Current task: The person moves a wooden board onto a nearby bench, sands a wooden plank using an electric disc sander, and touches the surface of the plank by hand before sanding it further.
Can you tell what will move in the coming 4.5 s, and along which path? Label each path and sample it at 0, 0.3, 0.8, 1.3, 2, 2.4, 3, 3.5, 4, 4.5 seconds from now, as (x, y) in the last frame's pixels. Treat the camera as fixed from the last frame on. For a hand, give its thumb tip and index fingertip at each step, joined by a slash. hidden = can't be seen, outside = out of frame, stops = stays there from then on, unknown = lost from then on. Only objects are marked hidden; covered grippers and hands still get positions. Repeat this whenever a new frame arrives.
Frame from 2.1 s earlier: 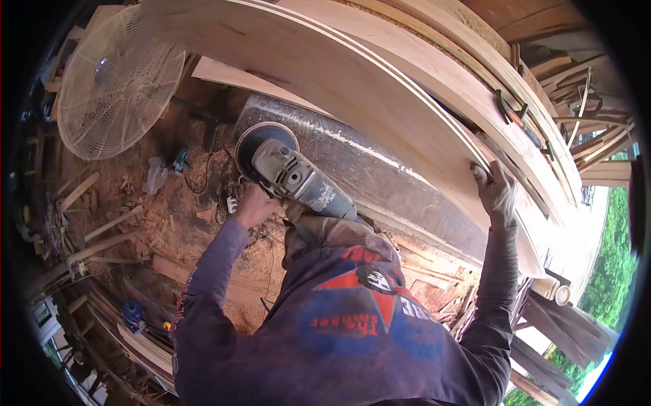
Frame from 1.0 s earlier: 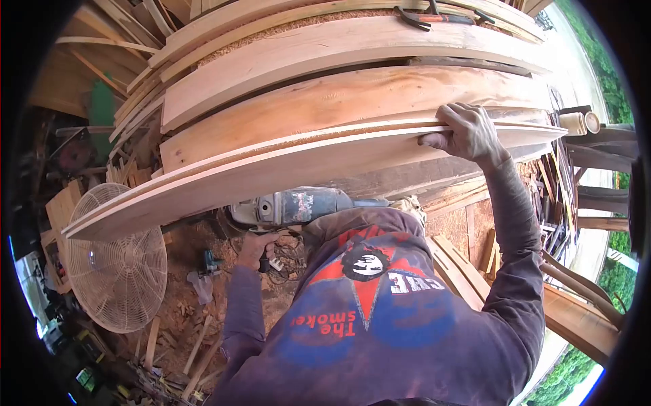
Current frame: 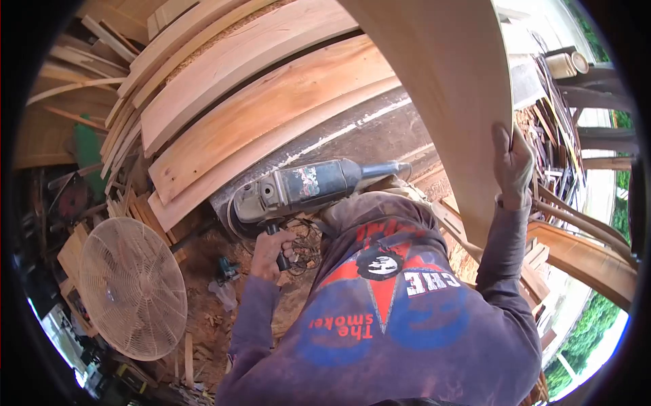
electric disc sander: (302, 185) (301, 171) (322, 159) stops
pair of pale wooden boards: (453, 91) (545, 75) (585, 118) (594, 210) (545, 288) (499, 298) (472, 357) (433, 397) (420, 397) (436, 389)
left hand: (293, 234)/(284, 238) (306, 225)/(297, 229) (309, 221)/(307, 225) (433, 171)/(418, 167) (506, 222)/(505, 214) (485, 229)/(484, 249) (491, 341)/(492, 336) (445, 392)/(439, 389) (430, 392)/(425, 388) (440, 386)/(434, 382)
right hand: (495, 124)/(495, 119) (544, 109)/(537, 108) (597, 153)/(584, 146) (592, 226)/(579, 226) (500, 299)/(499, 313) (412, 318)/(418, 321) (408, 372)/(406, 377) outside outside (405, 405)/outside

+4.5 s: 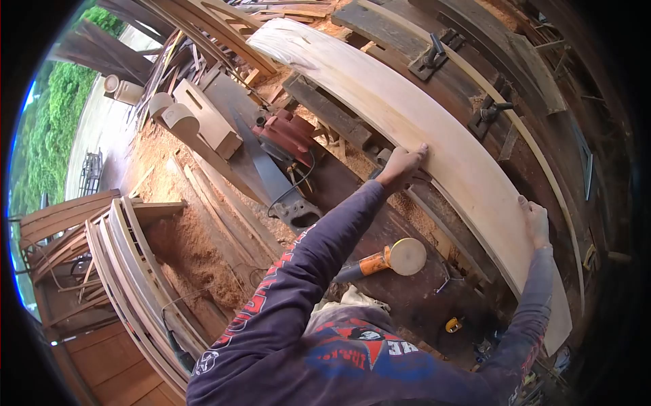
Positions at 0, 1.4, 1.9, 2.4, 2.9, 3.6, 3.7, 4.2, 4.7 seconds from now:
electric disc sander: (185, 360) (185, 360) (185, 360) (196, 369) (201, 369) (149, 340) (152, 326) (146, 311) (149, 316)
pair of pale wooden boards: (442, 147) outside outside outside outside hidden hidden hidden hidden
orange-grained wooden plank: (179, 356) (179, 356) (179, 356) (179, 356) (179, 356) (179, 356) (179, 356) (153, 317) (160, 332)
left hand: (425, 144)/(427, 156) (204, 339)/(213, 341) (197, 392)/(202, 396) (207, 376)/(214, 378) (206, 381)/(212, 380) (157, 369)/(162, 365) (151, 367)/(157, 359) (160, 340)/(162, 346) (158, 349)/(155, 344)
right hand: (520, 198)/(530, 217) (224, 355)/(226, 342) (171, 333)/(163, 322) (172, 378)/(172, 372) (199, 375)/(202, 372) (150, 341)/(155, 338) (145, 333)/(151, 331) (137, 306)/(144, 307) (140, 309)/(146, 311)

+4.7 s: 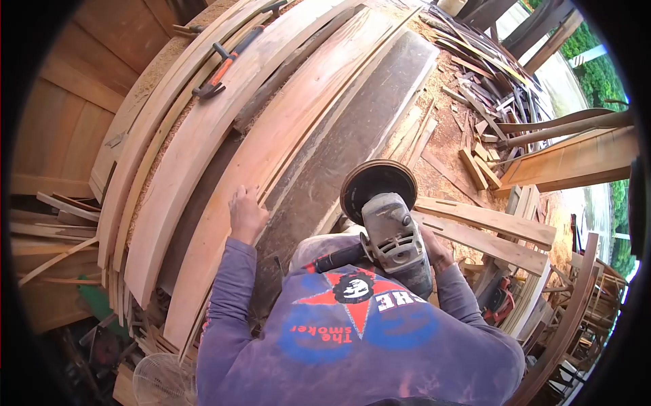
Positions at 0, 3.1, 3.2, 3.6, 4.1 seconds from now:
electric disc sander: (397, 244) hidden (420, 223) (419, 215) (405, 222)
orange-grained wooden plank: (277, 180) (323, 179) stops
left hand: (255, 206)/(255, 188) (313, 226)/(307, 202) (314, 224)/(308, 200) (319, 229)/(300, 195) (322, 229)/(305, 188)

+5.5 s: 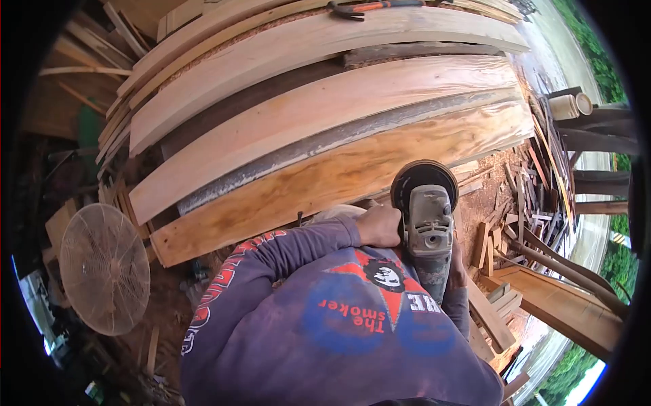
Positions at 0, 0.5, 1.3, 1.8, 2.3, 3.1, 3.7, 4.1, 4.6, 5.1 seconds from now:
electric disc sander: (429, 235) (415, 211) (319, 222) (395, 194) (484, 165) (531, 140) (547, 132) (536, 134) (473, 151) (364, 199)
left hand: (392, 234)/(389, 227) (381, 229)/(375, 224) (296, 237)/(288, 236) (362, 207)/(356, 200) (465, 162)/(459, 160) (521, 130)/(517, 130) (538, 121)/(534, 119) (523, 116)/(520, 116) (448, 135)/(446, 134) (329, 209)/(321, 203)
right hand: (447, 231)/(431, 225) (433, 285)/(434, 269) (377, 253)/(383, 241) (428, 246)/(434, 241) (503, 213)/(504, 213) (535, 189)/(535, 188) (545, 177)/(546, 176) (532, 183)/(532, 183) (476, 217)/(478, 217) (404, 246)/(409, 237)

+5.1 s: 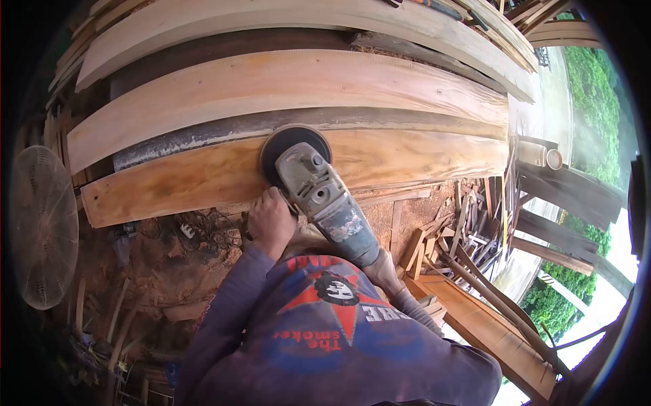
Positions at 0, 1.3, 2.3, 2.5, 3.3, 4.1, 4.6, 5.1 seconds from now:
electric disc sander: (325, 201) (461, 183) (511, 180) (516, 181) (500, 193) (405, 206) (425, 219) (465, 218)
left hand: (286, 204)/(278, 196) (440, 178)/(438, 166) (503, 163)/(501, 160) (509, 163)/(508, 162) (495, 173)/(494, 171) (382, 191)/(383, 180) (407, 204)/(407, 193) (457, 197)/(457, 193)
right hand: (356, 259)/(361, 249) (460, 234)/(459, 230) (497, 221)/(497, 218) (499, 222)/(498, 221) (476, 236)/(476, 237) (397, 265)/(397, 259) (407, 273)/(408, 268) (444, 263)/(445, 260)

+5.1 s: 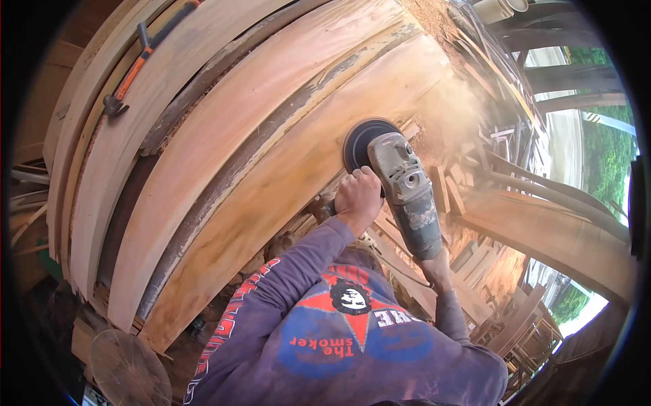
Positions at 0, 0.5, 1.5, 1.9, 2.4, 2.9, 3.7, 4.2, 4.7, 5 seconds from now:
electric disc sander: (409, 190) (451, 142) (476, 85) (458, 117) (439, 119) (471, 88) (370, 179) (287, 261) (298, 254) (347, 220)
left hand: (369, 183)/(364, 178) (421, 135)/(416, 128) (451, 69)/(448, 69) (427, 97)/(423, 92) (411, 114)/(401, 101) (445, 76)/(443, 72) (326, 180)/(318, 169) (244, 259)/(240, 255) (252, 255)/(247, 250) (299, 213)/(296, 212)
right hand: (416, 255)/(419, 246) (455, 210)/(456, 206) (476, 152)/(477, 153) (457, 185)/(458, 180) (455, 187)/(456, 183) (473, 157)/(473, 157) (386, 254)/(390, 247) (310, 316)/(314, 308) (325, 311)/(330, 302) (364, 286)/(370, 277)

